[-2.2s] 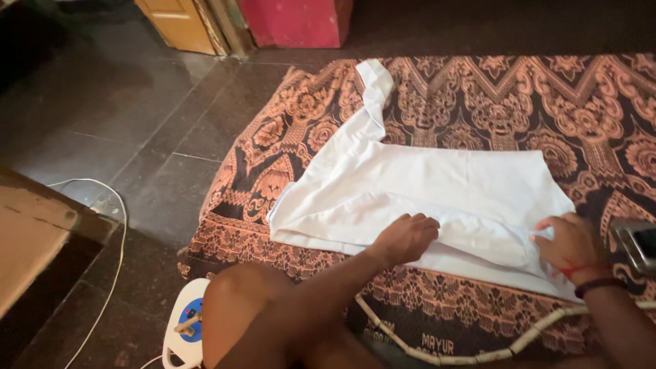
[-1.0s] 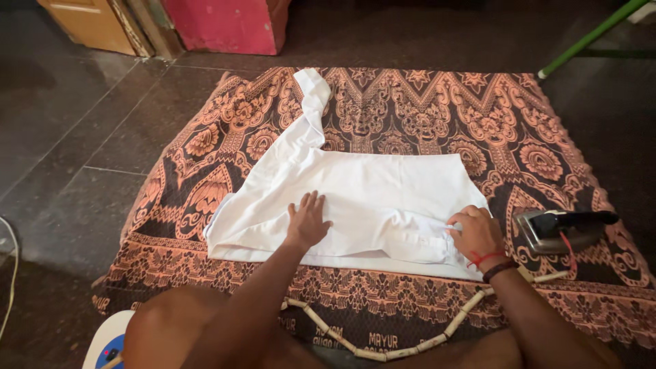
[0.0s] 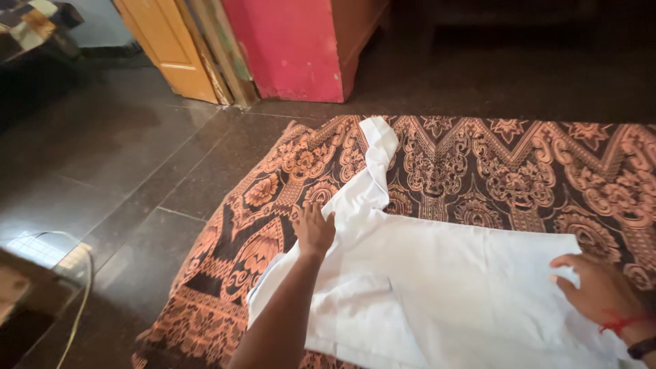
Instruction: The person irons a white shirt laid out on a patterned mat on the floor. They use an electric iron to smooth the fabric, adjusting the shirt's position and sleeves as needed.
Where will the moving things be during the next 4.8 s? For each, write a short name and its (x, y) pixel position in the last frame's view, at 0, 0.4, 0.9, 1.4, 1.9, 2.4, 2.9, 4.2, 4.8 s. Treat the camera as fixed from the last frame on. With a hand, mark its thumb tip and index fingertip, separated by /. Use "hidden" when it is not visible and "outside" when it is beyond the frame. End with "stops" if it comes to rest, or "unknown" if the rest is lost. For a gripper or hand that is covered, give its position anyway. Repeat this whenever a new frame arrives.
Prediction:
white long-sleeved shirt: (420, 282) (432, 278) (432, 299) (417, 335) (442, 292) (470, 112) (445, 254) (461, 255) (471, 296)
left hand: (332, 214)/(318, 204) (373, 181)/(359, 169) (330, 176)/(327, 158) (282, 235)/(293, 231) (344, 179)/(344, 172) (308, 32)/(310, 11) (283, 304)/(285, 300) (359, 294)/(384, 282) (395, 269)/(396, 278)
right hand: (552, 278)/(556, 265) (560, 239)/(559, 219) (585, 271)/(582, 268) (601, 361)/(596, 359) (608, 226)/(603, 232) (652, 177)/(650, 190) (606, 352)/(598, 339) (441, 292)/(447, 282) (409, 306)/(416, 305)

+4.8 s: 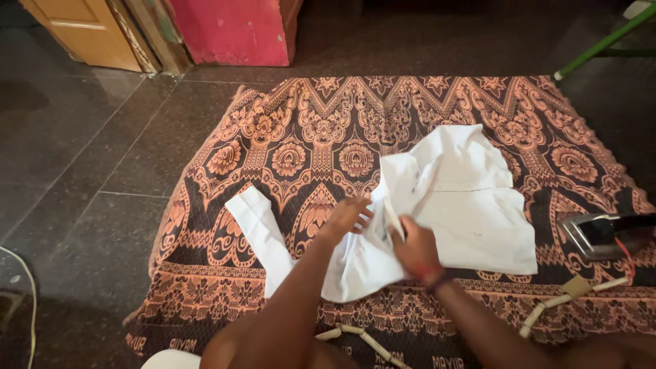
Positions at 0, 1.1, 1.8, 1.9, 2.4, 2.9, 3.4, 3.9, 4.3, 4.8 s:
white long-sleeved shirt: (436, 210) (427, 227) (420, 215) (420, 215) (385, 190) (399, 187) (407, 197) (409, 194) (410, 189) (412, 196)
left hand: (372, 203)/(372, 211) (376, 227)/(365, 238) (394, 266)/(386, 271) (385, 262)/(377, 269) (322, 158)/(300, 150) (334, 220)/(290, 191) (299, 283)/(280, 272) (320, 234)/(314, 240) (363, 223)/(366, 225) (338, 204)/(341, 202)
right hand: (390, 228)/(394, 227) (442, 149)/(454, 154) (428, 140)/(433, 143) (435, 147)/(439, 148) (381, 82)/(403, 50) (462, 251)/(465, 258) (472, 277)/(471, 282) (446, 292)/(442, 290) (358, 269)/(360, 245) (395, 269)/(384, 282)

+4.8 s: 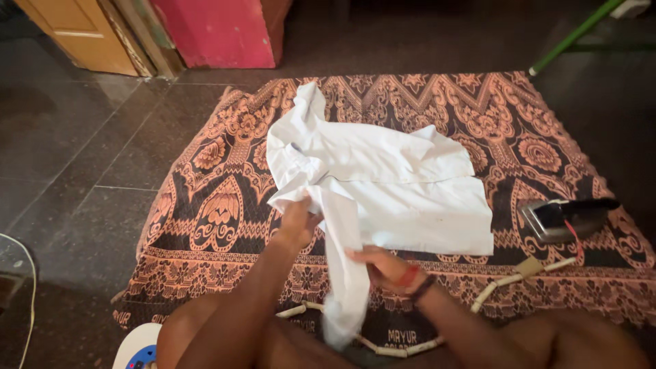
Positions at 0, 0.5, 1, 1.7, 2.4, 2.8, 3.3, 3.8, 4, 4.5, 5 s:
white long-sleeved shirt: (374, 190) (377, 190) (379, 194) (376, 200) (383, 197) (377, 195) (366, 195) (374, 197) (367, 197) (357, 199) (357, 190)
left hand: (310, 198)/(314, 196) (269, 229)/(251, 220) (293, 218)/(270, 196) (267, 227)/(261, 228) (291, 215)/(280, 190) (254, 198)/(251, 200) (250, 202)/(233, 200) (298, 190)/(286, 169) (340, 183)/(338, 166) (440, 137)/(430, 118) (448, 121)/(449, 117)
right hand: (351, 255)/(343, 268) (471, 244)/(486, 233) (474, 257)/(481, 269) (499, 270)/(508, 273) (421, 239)/(433, 240) (424, 243)/(435, 242) (427, 242)/(438, 243) (459, 186)/(468, 185) (472, 180)/(482, 173) (469, 183)/(484, 174) (472, 177)/(477, 184)

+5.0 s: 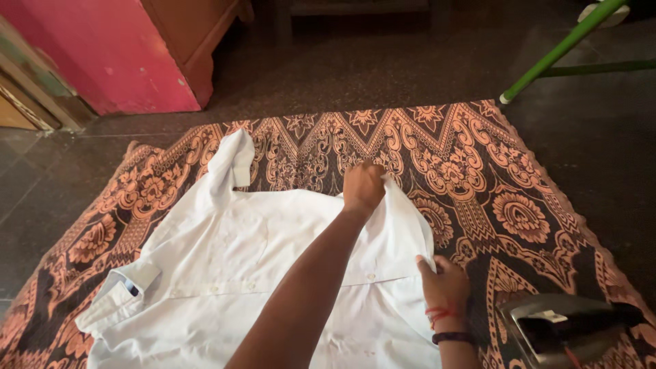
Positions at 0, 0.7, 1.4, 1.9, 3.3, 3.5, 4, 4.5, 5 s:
white long-sleeved shirt: (266, 287) (275, 285) (274, 305) (272, 296) (277, 309) stops
left hand: (382, 181)/(384, 175) (412, 229)/(411, 198) outside/(208, 331) outside/(172, 360) outside outside outside outside (411, 325)/(408, 294)
right hand: (418, 257)/(428, 262) (439, 266)/(445, 268) (457, 264)/(453, 256) outside (426, 304)/(436, 318) (431, 301)/(432, 287) (445, 318)/(457, 294) (446, 325)/(442, 315) (441, 328)/(444, 311)

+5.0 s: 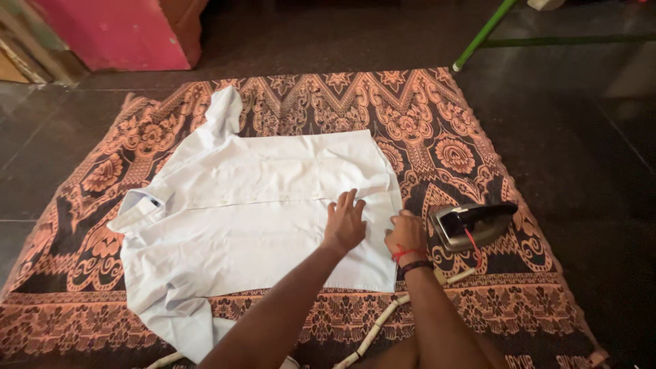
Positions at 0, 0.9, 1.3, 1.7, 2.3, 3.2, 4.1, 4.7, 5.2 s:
left hand: (366, 222)/(365, 201) (369, 196)/(387, 171) (365, 189)/(372, 178) (379, 190)/(382, 187) (377, 234)/(389, 212) (168, 270)/(151, 269) (147, 319)/(122, 316) (131, 309)/(104, 307) (151, 307)/(130, 306)
right hand: (388, 229)/(392, 219) (382, 228)/(388, 215) (383, 227)/(388, 217) (383, 224)/(389, 214) (397, 224)/(393, 214) (392, 276)/(404, 285) (395, 276)/(406, 283) (388, 277)/(402, 279) outside/(230, 348)

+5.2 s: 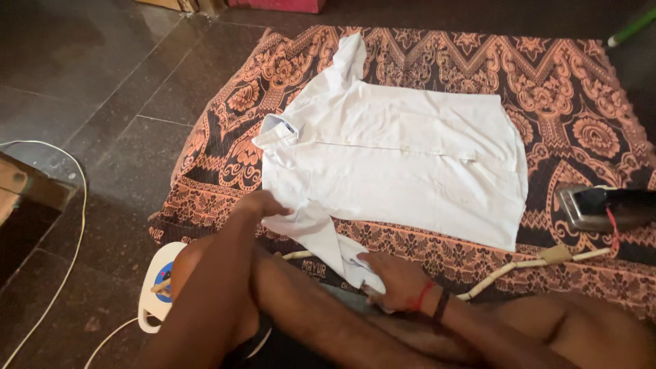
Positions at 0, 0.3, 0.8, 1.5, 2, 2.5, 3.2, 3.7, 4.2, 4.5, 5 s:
electric iron with black handle: (607, 208) (607, 208) (607, 208) (596, 215) (587, 222) (469, 197) (446, 204) (481, 206) (480, 202) (485, 197) (504, 203)
left hand: (290, 216)/(270, 213) (295, 214)/(277, 207) (271, 214)/(265, 214) (370, 229)/(374, 213) (359, 203)/(359, 195) (355, 203)/(352, 196) (354, 210)/(354, 184) (341, 213)/(329, 179) (338, 212)/(324, 178) (341, 211)/(330, 185) (409, 230)/(396, 196)
right hand: (369, 299)/(363, 261) (386, 274)/(385, 268) (438, 263)/(440, 274) (635, 197)/(629, 210) (606, 195)/(619, 196) (469, 201)/(487, 163) (444, 200)/(459, 174) (489, 191)/(499, 186) (481, 184)/(490, 172) (486, 180)/(495, 168) (515, 188)/(525, 186)

